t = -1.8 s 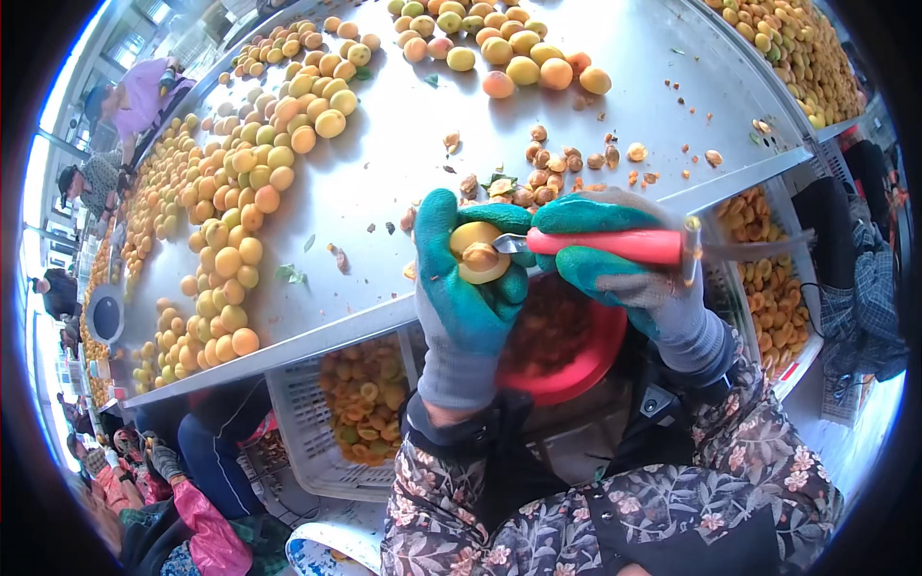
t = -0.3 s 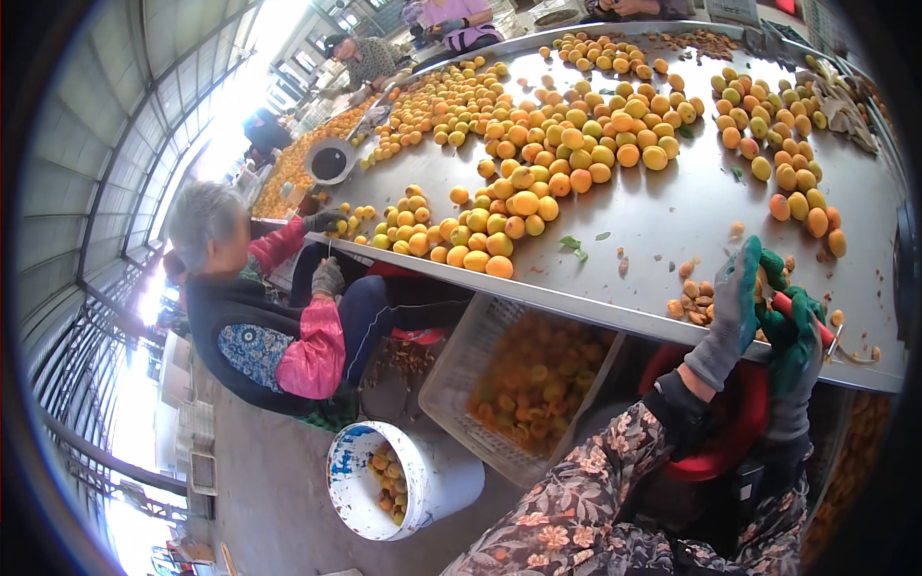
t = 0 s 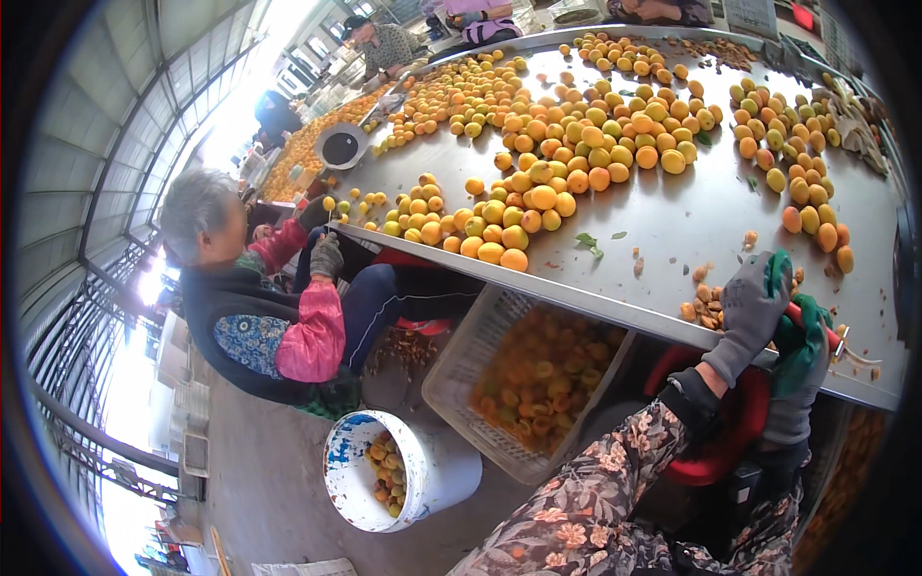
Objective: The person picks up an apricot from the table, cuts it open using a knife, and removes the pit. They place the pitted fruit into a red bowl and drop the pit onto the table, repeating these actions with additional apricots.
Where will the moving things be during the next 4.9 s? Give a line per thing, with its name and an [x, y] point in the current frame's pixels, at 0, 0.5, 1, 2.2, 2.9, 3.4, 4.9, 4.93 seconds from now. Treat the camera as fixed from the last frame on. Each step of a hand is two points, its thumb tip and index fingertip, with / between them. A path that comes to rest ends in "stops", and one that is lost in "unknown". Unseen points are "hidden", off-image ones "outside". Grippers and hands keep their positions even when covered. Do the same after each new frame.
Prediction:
red-handled pitting knife: [828, 336] [831, 330] [805, 342] [826, 319] [836, 314] [835, 369] [781, 458] [784, 462]
cut yellow apricot: hidden hidden hidden [756, 269] [761, 268] [549, 326] hidden hidden
left hand: [781, 262]/[775, 271] [779, 261]/[767, 278] [759, 253]/[757, 258] [764, 263]/[763, 259] [770, 270]/[764, 254] [560, 329]/[564, 313] [539, 440]/[531, 427] [539, 440]/[531, 427]
right hand: [808, 314]/[799, 299] [817, 307]/[810, 291] [780, 323]/[786, 297] [805, 301]/[799, 285] [824, 298]/[817, 276] [844, 372]/[844, 348] [765, 443]/[768, 437] [767, 444]/[770, 439]

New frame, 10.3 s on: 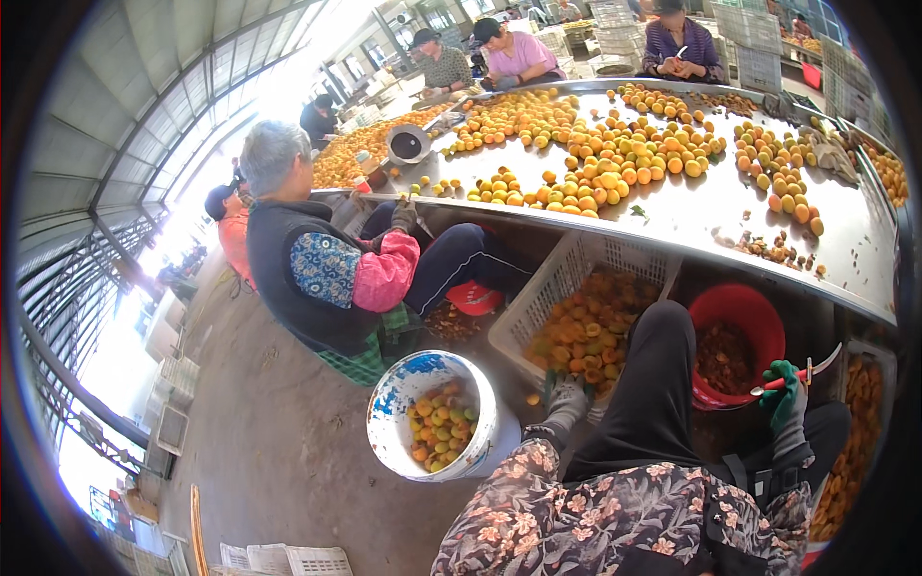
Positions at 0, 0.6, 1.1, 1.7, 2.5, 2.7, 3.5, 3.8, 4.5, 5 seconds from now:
red-handled pitting knife: [800, 376] [801, 376] [800, 376] [802, 376] [824, 385] [830, 390] [822, 384] [840, 367] [827, 270] [830, 271]
left hand: [591, 383]/[581, 377] [591, 384]/[581, 381] [591, 385]/[581, 381] [590, 385]/[580, 380] [588, 368]/[562, 372] [726, 461]/[699, 445] unknown
right hand: [785, 364]/[780, 364] [790, 362]/[780, 365] [789, 362]/[779, 366] [793, 361]/[781, 365] [832, 362]/[820, 359] [834, 365]/[817, 359] [819, 361]/[812, 361] [844, 345]/[838, 339] [820, 269]/[798, 267] [813, 259]/[799, 261]

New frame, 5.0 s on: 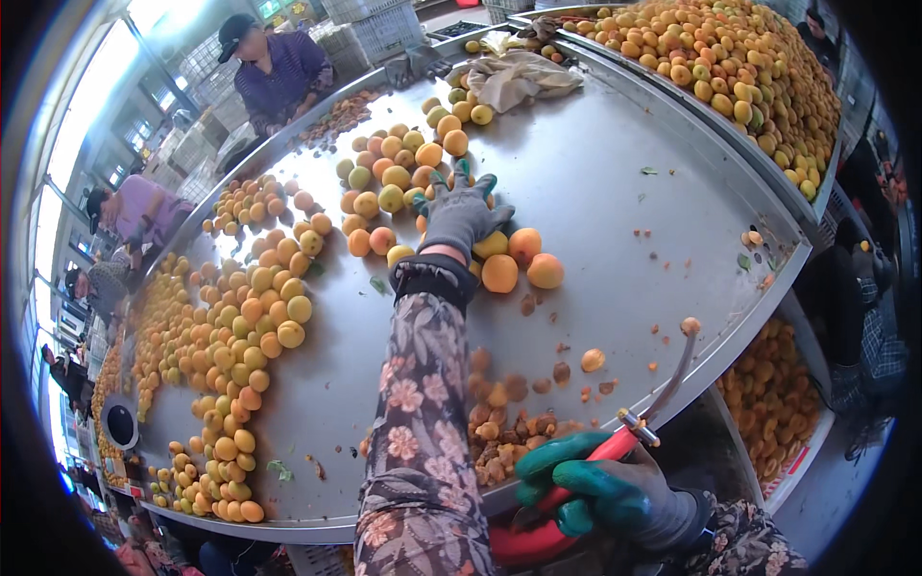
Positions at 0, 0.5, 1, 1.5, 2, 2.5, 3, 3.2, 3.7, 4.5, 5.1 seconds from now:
red-handled pitting knife: [619, 444] [645, 421] [608, 424] [592, 432] [588, 442] [585, 475] [633, 446] [643, 452] [426, 375] [459, 459] [525, 488]
yellow apricot: hidden [427, 380] [427, 380] [427, 380] [427, 380] [427, 380] [427, 380] [427, 380] [427, 376] [420, 448] [442, 474]
orange apricot: [500, 274] [500, 274] [500, 274] [500, 274] [500, 274] [489, 301] hidden hidden hidden hidden hidden
orange apricot: [545, 271] [545, 271] [545, 271] [545, 271] [545, 271] [545, 271] [465, 311] [468, 299] stops
left hand: [511, 207]/[491, 180] [364, 353]/[349, 304] [373, 357]/[339, 312] [305, 376]/[273, 353] [278, 389]/[264, 364] [478, 297]/[457, 242] [433, 297]/[409, 251] [323, 426]/[305, 382] [323, 444]/[327, 417] [427, 505]/[378, 442] [459, 520]/[424, 466]
right hand: [567, 469]/[534, 465] [596, 454]/[552, 450] [575, 442]/[538, 451] [553, 449]/[518, 453] [554, 468]/[514, 462] [542, 499]/[500, 486] [588, 476]/[541, 464] [593, 484]/[557, 462] [432, 394]/[427, 374] [449, 493]/[431, 449] [493, 521]/[484, 480]

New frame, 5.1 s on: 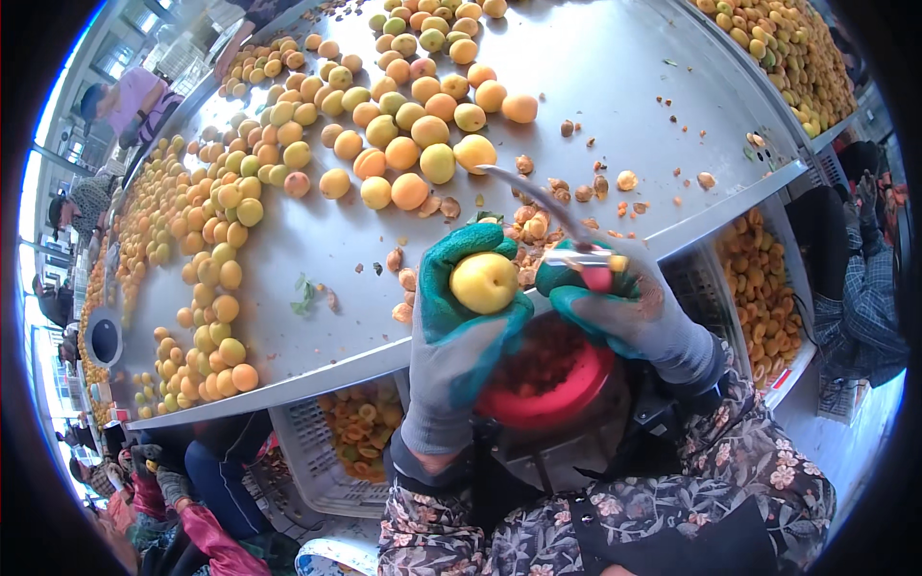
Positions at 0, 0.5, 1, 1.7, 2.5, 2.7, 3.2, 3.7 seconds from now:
red-handled pitting knife: [594, 265] [549, 290] [567, 256] [586, 289] [576, 305] [576, 303] [576, 299] [565, 299]
yellow apricot: [484, 282] [487, 291] [532, 263] [462, 283] [469, 290] [468, 289] [474, 288] [495, 290]
left hand: [523, 308]/[486, 242] [507, 328]/[484, 259] [524, 295]/[487, 239] [495, 325]/[473, 245] [491, 316]/[457, 248] [485, 310]/[456, 249] [475, 305]/[459, 252] [528, 335]/[505, 257]
right hand: [561, 306]/[547, 263] [529, 313]/[521, 268] [549, 295]/[535, 274] [560, 314]/[558, 282] [566, 322]/[551, 297] [570, 322]/[555, 294] [578, 310]/[565, 280] [571, 316]/[566, 289]

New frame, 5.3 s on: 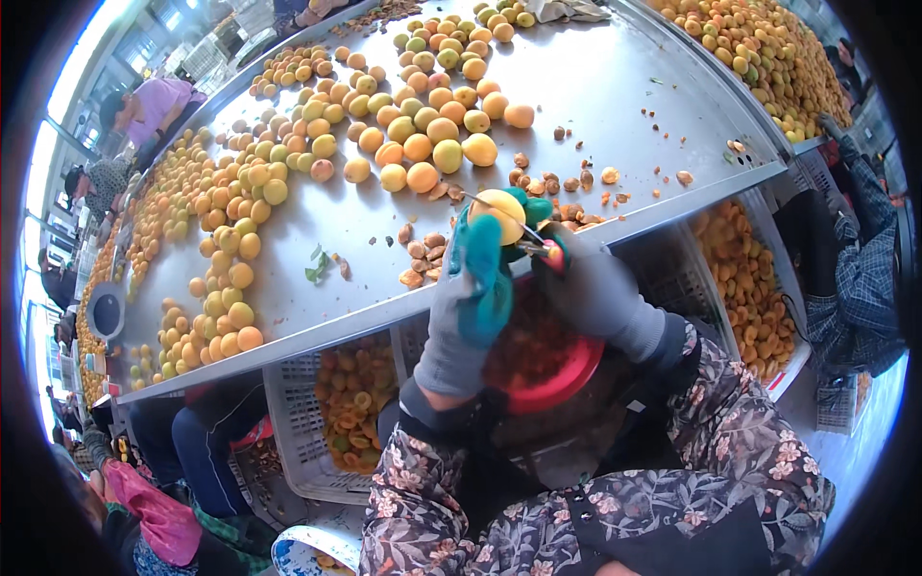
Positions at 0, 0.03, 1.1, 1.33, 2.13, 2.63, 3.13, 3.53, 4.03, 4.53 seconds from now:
red-handled pitting knife: [547, 249] [549, 246] [548, 269] [543, 276] [563, 216] [551, 194] [571, 223] [517, 280] stops
yellow apricot: [497, 217] [499, 213] [409, 213] [522, 258] [518, 226] [489, 230] [459, 235] [429, 235] [446, 235] [465, 242]
left hand: [522, 237]/[511, 191] [520, 239]/[508, 191] [372, 218]/[425, 187] [519, 255]/[525, 224] [516, 221]/[492, 197] [481, 204]/[480, 201] [418, 214]/[460, 198] [390, 223]/[407, 203] [443, 249]/[404, 205] [492, 250]/[438, 201]
right hand: [538, 271]/[538, 246] [540, 269]/[540, 247] [528, 295]/[524, 252] [541, 282]/[524, 212] [540, 238]/[538, 201] [528, 225]/[525, 219] [565, 240]/[542, 216] [505, 307]/[497, 274] [507, 307]/[502, 279] [510, 298]/[507, 274]

